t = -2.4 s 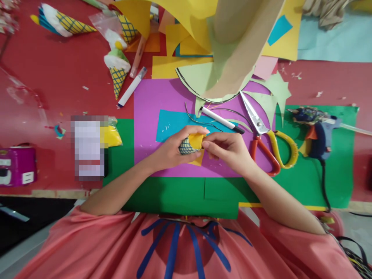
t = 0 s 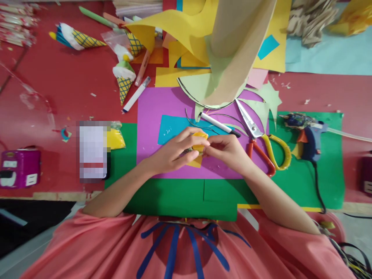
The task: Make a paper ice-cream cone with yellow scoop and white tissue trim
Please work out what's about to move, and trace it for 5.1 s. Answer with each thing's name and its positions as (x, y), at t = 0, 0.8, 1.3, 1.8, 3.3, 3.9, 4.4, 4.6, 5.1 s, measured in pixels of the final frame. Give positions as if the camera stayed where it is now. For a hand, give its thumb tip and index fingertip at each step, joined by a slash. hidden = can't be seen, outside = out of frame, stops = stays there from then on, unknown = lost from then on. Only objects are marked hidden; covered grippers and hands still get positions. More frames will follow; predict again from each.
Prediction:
crosshatched paper cone with pleated yellow scoop: (196, 143) (194, 144) (192, 136) (194, 138) (194, 140) (193, 143) (194, 144) (196, 142) (197, 139)
left hand: (195, 153)/(211, 145) (203, 158)/(203, 150) (195, 137)/(198, 138) (193, 136)/(196, 138) (192, 151)/(197, 140) (199, 155)/(200, 139) (203, 157)/(200, 141) (203, 155)/(201, 138) (200, 150)/(197, 130)
right hand: (199, 148)/(200, 151) (204, 144)/(205, 151) (204, 137)/(203, 142) (206, 134)/(206, 141) (202, 141)/(200, 128) (204, 145)/(202, 143) (201, 146)/(201, 147) (203, 144)/(208, 145) (204, 145)/(200, 149)

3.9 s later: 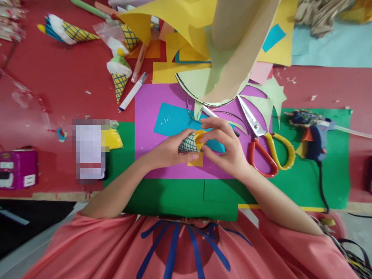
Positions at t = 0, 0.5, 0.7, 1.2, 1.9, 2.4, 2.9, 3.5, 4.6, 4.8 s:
crosshatched paper cone with pleated yellow scoop: (192, 143) (194, 144) (195, 142) (196, 138) (196, 134) (195, 133) (194, 133) (194, 134) (195, 146) (196, 144)
left hand: (199, 155)/(199, 138) (202, 158)/(200, 141) (203, 156)/(201, 137) (199, 150)/(197, 129) (193, 143)/(193, 124) (195, 143)/(192, 125) (198, 144)/(192, 125) (201, 144)/(194, 125) (200, 148)/(203, 144) (200, 152)/(204, 140)

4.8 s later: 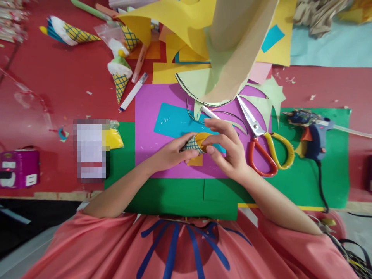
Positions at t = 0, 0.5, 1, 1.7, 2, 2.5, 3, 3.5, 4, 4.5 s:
crosshatched paper cone with pleated yellow scoop: (196, 143) (199, 140) (198, 140) (198, 139) (198, 137) (198, 135) (198, 135) (197, 139) (198, 142) (201, 142)
left hand: (200, 151)/(204, 139) (203, 151)/(201, 129) (203, 152)/(201, 129) (201, 146)/(203, 133) (199, 144)/(201, 131) (199, 144)/(199, 128) (194, 137)/(201, 131) (189, 130)/(199, 152) (194, 132)/(199, 149) (192, 141)/(202, 136)
right hand: (207, 149)/(201, 147) (204, 144)/(200, 148) (204, 146)/(203, 148) (204, 146)/(203, 149) (201, 148)/(202, 149) (205, 145)/(205, 147) (212, 142)/(210, 136) (216, 141)/(212, 135) (214, 146)/(209, 141) (211, 150)/(207, 149)

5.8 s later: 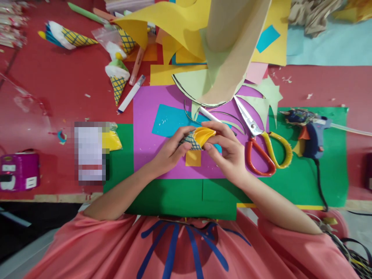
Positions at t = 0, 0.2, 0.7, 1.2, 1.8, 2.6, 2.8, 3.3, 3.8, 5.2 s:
left hand: (191, 144)/(197, 130) (192, 145)/(197, 130) (191, 142)/(196, 131) (189, 135)/(196, 134) (187, 134)/(194, 134) (186, 143)/(192, 129) (190, 149)/(192, 127) (192, 152)/(191, 127) (190, 146)/(193, 127) (194, 150)/(193, 132)
right hand: (204, 145)/(201, 148) (204, 145)/(202, 148) (203, 142)/(202, 144) (206, 144)/(202, 146) (200, 151)/(201, 149) (210, 145)/(208, 143) (209, 145)/(204, 146) (206, 143)/(203, 146) stops

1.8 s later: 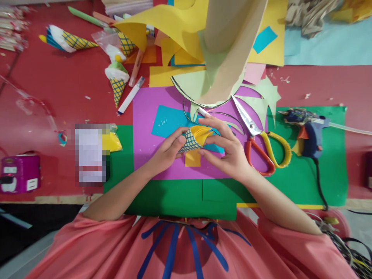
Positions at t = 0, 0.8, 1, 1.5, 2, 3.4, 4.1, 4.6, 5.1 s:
crosshatched paper cone with pleated yellow scoop: (195, 138) (194, 136) (195, 138) (196, 137) (195, 136) (192, 143) (191, 142) (188, 140) (187, 139)
left hand: (186, 134)/(193, 134) (185, 143)/(191, 129) (189, 149)/(191, 128) (191, 153)/(190, 127) (189, 146)/(192, 127) (193, 150)/(191, 133) (194, 152)/(192, 127) (188, 145)/(187, 129) (187, 148)/(182, 127)
right hand: (199, 151)/(200, 149) (209, 146)/(206, 143) (207, 145)/(203, 146) (205, 144)/(202, 146) (204, 145)/(201, 146) (205, 148)/(201, 143) (206, 144)/(202, 146) (265, 132)/(260, 137) (297, 142)/(308, 141)

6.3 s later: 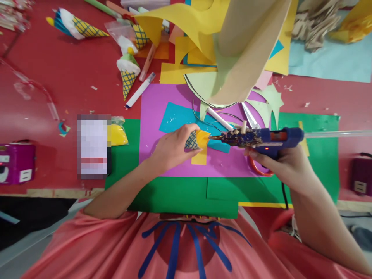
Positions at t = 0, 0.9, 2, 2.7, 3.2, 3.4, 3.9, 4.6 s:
blue hot glue gun: (264, 143) (259, 142) (313, 141) stops
left hand: (196, 148)/(196, 129) (194, 147)/(194, 129) (204, 156)/(202, 133) (202, 156)/(203, 133) (199, 154)/(203, 133) (198, 154)/(204, 135) (199, 151)/(201, 132) (194, 147)/(202, 132)
right hand: (247, 152)/(246, 146) (247, 151)/(248, 154) unknown

